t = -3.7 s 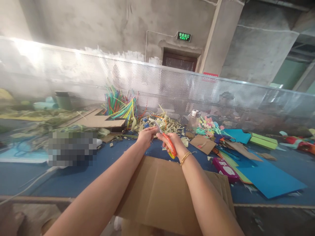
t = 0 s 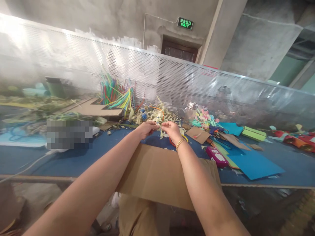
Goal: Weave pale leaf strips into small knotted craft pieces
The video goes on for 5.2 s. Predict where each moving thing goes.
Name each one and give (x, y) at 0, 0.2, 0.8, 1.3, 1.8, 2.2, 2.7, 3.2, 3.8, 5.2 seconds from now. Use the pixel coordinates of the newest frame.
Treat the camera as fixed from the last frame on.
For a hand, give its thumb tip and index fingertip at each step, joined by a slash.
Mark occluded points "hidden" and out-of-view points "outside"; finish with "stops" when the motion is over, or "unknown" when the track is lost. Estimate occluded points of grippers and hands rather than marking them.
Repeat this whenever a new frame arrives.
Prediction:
right hand: (160, 128)/(162, 125) (160, 127)/(162, 125) (161, 126)/(162, 127) (160, 125)/(161, 128) (162, 127)/(163, 130) (161, 128)/(161, 129) (165, 131)/(164, 131) (162, 125)/(161, 126) stops

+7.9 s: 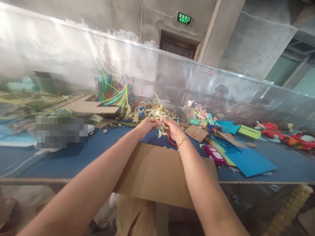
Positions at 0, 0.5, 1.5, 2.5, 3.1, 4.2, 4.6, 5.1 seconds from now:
left hand: (164, 124)/(160, 125) (160, 121)/(155, 122) (158, 118)/(153, 123) (161, 123)/(158, 124) (161, 123)/(157, 123) (161, 125)/(158, 126) stops
right hand: (164, 118)/(163, 122) (161, 125)/(161, 124) (163, 119)/(164, 122) (162, 120)/(162, 123) (160, 123)/(162, 126) stops

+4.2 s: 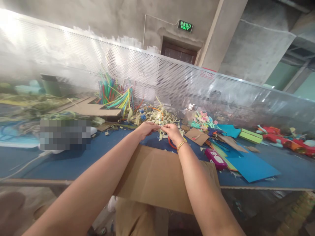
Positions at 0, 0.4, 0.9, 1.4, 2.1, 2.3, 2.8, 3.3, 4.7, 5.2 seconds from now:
right hand: (161, 127)/(162, 131) (162, 128)/(164, 131) (162, 127)/(164, 128) (162, 126)/(164, 129) (161, 126)/(164, 129) (165, 121)/(164, 127) (161, 125)/(161, 127) (167, 121)/(169, 124) (162, 124)/(164, 127) (160, 127)/(162, 130)

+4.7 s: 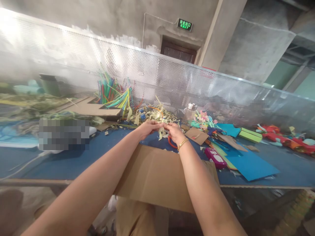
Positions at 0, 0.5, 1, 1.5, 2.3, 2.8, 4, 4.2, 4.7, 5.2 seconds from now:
left hand: (164, 125)/(162, 126) (161, 126)/(157, 124) (161, 126)/(156, 125) (161, 128)/(156, 126) (160, 129)/(159, 127) (161, 130)/(157, 127) (160, 126)/(156, 126) (160, 126)/(156, 126) (157, 124)/(153, 124) (163, 127)/(157, 128)

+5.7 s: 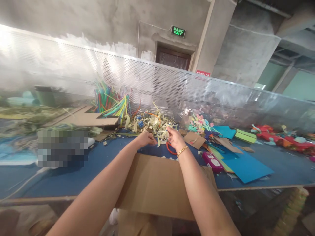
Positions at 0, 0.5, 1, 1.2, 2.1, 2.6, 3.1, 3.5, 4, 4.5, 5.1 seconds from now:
pale woven leaf strip: (160, 134) (160, 134) (159, 131) (162, 131) (162, 131) (162, 132) (158, 133) (159, 134) (157, 136) (157, 134) (152, 125)
left hand: (158, 142)/(155, 142) (162, 136)/(160, 138) (155, 126)/(157, 131) (161, 130)/(160, 134) (159, 131)/(159, 134) (161, 133)/(160, 135) (160, 133)/(157, 135) (159, 132)/(157, 135) (158, 133)/(154, 136) (158, 131)/(155, 133) (152, 126)/(152, 127)
right hand: (166, 127)/(167, 130) (161, 131)/(162, 134) (163, 131)/(164, 134) (163, 130)/(164, 134) (165, 129)/(165, 133) (163, 130)/(164, 134) (159, 134)/(161, 136) (160, 135)/(162, 136) (156, 138)/(158, 139) (157, 137)/(159, 137) (159, 134)/(159, 136)

